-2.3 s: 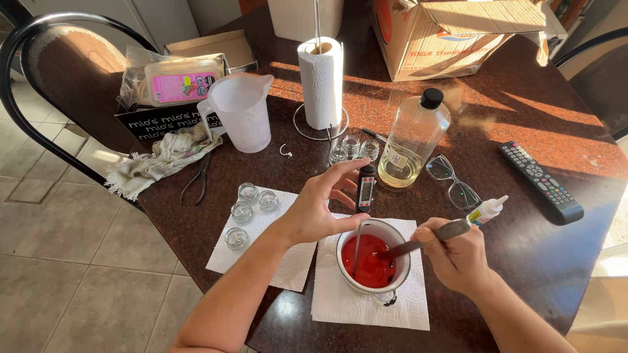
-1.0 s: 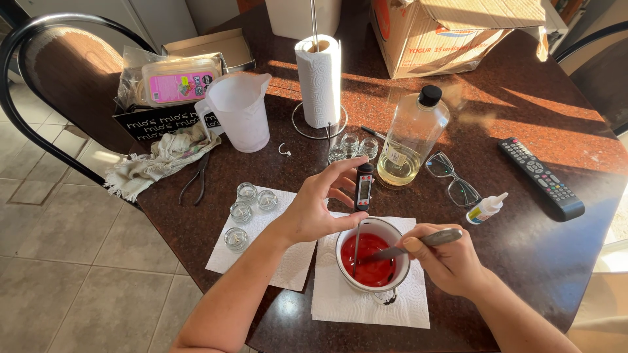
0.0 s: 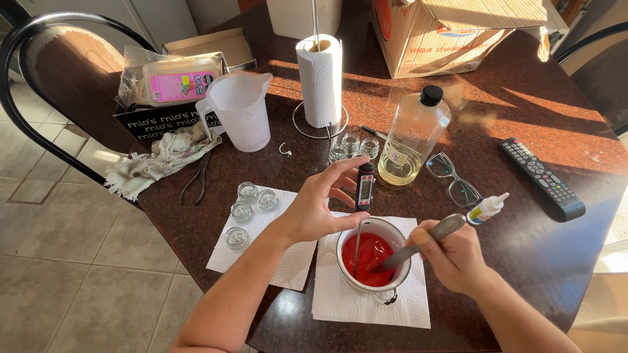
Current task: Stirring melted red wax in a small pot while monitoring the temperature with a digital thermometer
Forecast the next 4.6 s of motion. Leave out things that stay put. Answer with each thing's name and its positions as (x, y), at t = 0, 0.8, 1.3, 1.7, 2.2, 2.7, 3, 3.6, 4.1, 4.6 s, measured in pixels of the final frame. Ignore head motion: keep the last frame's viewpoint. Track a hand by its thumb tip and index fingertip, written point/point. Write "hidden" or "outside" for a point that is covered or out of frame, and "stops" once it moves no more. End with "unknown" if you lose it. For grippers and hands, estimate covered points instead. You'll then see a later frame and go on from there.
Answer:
metal table knife: (418, 245) (407, 242) (421, 238) (408, 243) (423, 238) (415, 245) (419, 267) (419, 247) (412, 259) (416, 259)
right hand: (418, 233)/(409, 247) (410, 236)/(400, 240) (422, 229)/(416, 240) (412, 236)/(403, 242) (424, 228)/(418, 242) (412, 239)/(406, 246) (410, 261)/(405, 273) (416, 239)/(410, 249) (409, 251)/(403, 263) (410, 250)/(405, 262)

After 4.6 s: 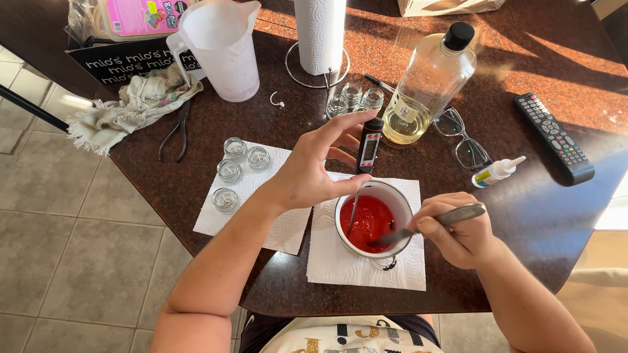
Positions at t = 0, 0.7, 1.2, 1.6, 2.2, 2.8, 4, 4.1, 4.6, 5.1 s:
black digital probe thermometer: (369, 149) (365, 146) (366, 146) (362, 145) (371, 152) (399, 181) (406, 213) (407, 232) (409, 224) (409, 205)
metal table knife: (424, 227) (421, 215) (425, 225) (416, 225) (422, 231) (406, 204) (411, 223) (405, 243) (411, 234) (410, 216)
left hand: (366, 178)/(371, 111) (364, 173)/(366, 108) (364, 174)/(365, 109) (361, 173)/(364, 106) (371, 183)/(377, 115) (394, 213)/(410, 149) (363, 156)/(367, 122) (362, 156)/(368, 124) (363, 157)/(370, 128) (363, 157)/(372, 135)
right hand: (420, 218)/(411, 228) (418, 210)/(406, 214) (422, 214)/(410, 226) (409, 225)/(396, 228) (424, 222)/(417, 230) (403, 193)/(400, 182) (400, 226)/(390, 200) (398, 243)/(388, 219) (402, 233)/(388, 208) (402, 216)/(391, 193)

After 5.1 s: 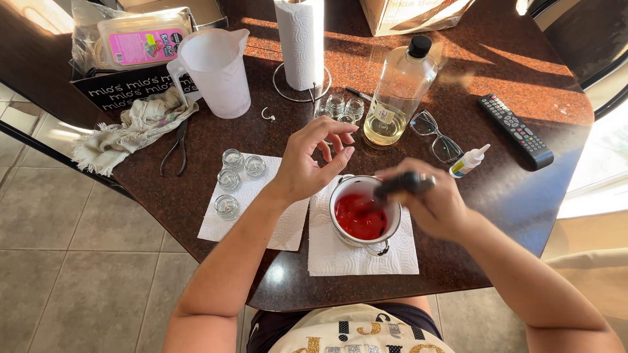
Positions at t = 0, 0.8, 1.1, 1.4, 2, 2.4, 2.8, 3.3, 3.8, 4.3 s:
black digital probe thermometer: (394, 185) (397, 183) (393, 203) (399, 177) (402, 167) (419, 173) (417, 182) (397, 188) (387, 166) (355, 149)
metal table knife: (396, 195) (398, 197) (395, 211) (399, 190) (400, 183) (413, 190) (412, 201) (403, 200) (396, 196) (396, 183)
left hand: (351, 149)/(357, 129) (354, 150)/(359, 133) (353, 150)/(360, 135) (353, 150)/(359, 134) (278, 199)/(268, 174) (278, 219)/(264, 202) (278, 217)/(266, 198) (398, 221)/(393, 164) (395, 169)/(405, 148) (353, 141)/(359, 118)
right hand: (389, 195)/(378, 178) (392, 192)/(384, 174) (391, 210)/(375, 193) (394, 185)/(387, 166) (400, 175)/(390, 161) (416, 177)/(405, 165) (418, 187)/(402, 174) (400, 199)/(388, 181) (394, 191)/(387, 187) (407, 166)/(398, 181)

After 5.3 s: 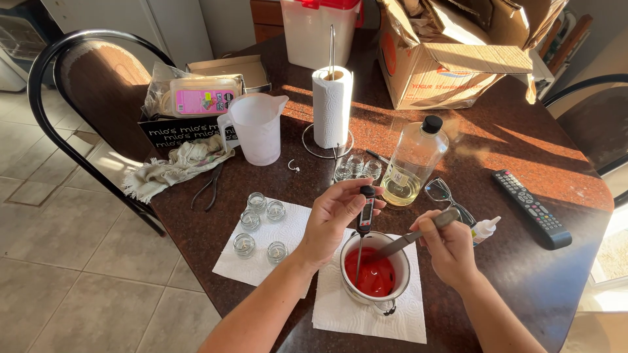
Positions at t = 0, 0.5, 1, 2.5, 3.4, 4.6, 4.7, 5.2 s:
metal table knife: (412, 236) (407, 279) (403, 275) (409, 250) (413, 265) (412, 252) (406, 260) (409, 265)
right hand: (423, 217)/(413, 230) (415, 270)/(407, 276) (412, 271)/(403, 275) (417, 241)/(412, 248) (418, 254)/(413, 263) (418, 243)/(413, 256) (413, 250)/(406, 263) (415, 250)/(408, 266)

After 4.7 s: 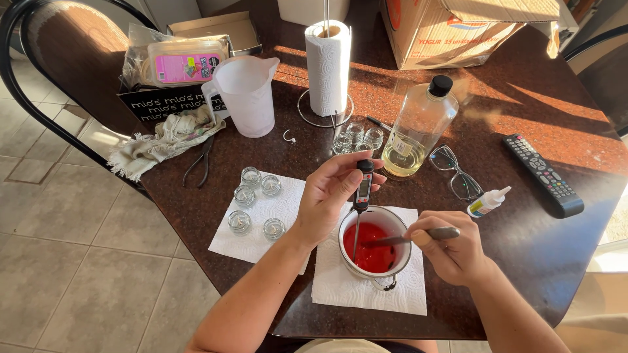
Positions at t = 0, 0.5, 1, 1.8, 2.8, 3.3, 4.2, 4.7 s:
metal table knife: (408, 238) (411, 243) (419, 225) (415, 226) (416, 226) (423, 237) (412, 232) (421, 237)
right hand: (416, 228)/(408, 241) (418, 228)/(410, 244) (427, 211)/(415, 224) (422, 215)/(410, 227) (424, 213)/(410, 226) (429, 220)/(420, 237) (418, 216)/(409, 233) (427, 218)/(418, 236)

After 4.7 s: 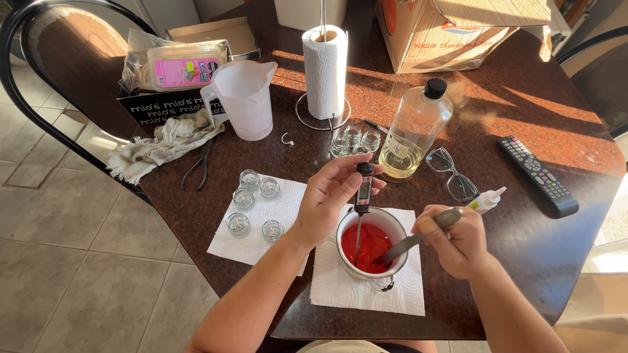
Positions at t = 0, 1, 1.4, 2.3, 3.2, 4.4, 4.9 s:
metal table knife: (417, 237) (416, 230) (409, 226) (410, 243) (407, 232) (412, 235) (417, 227)
right hand: (423, 218)/(414, 237) (426, 223)/(417, 229) (414, 223)/(408, 224) (415, 231)/(409, 249) (414, 223)/(408, 238) (419, 224)/(412, 242) (423, 213)/(414, 231)

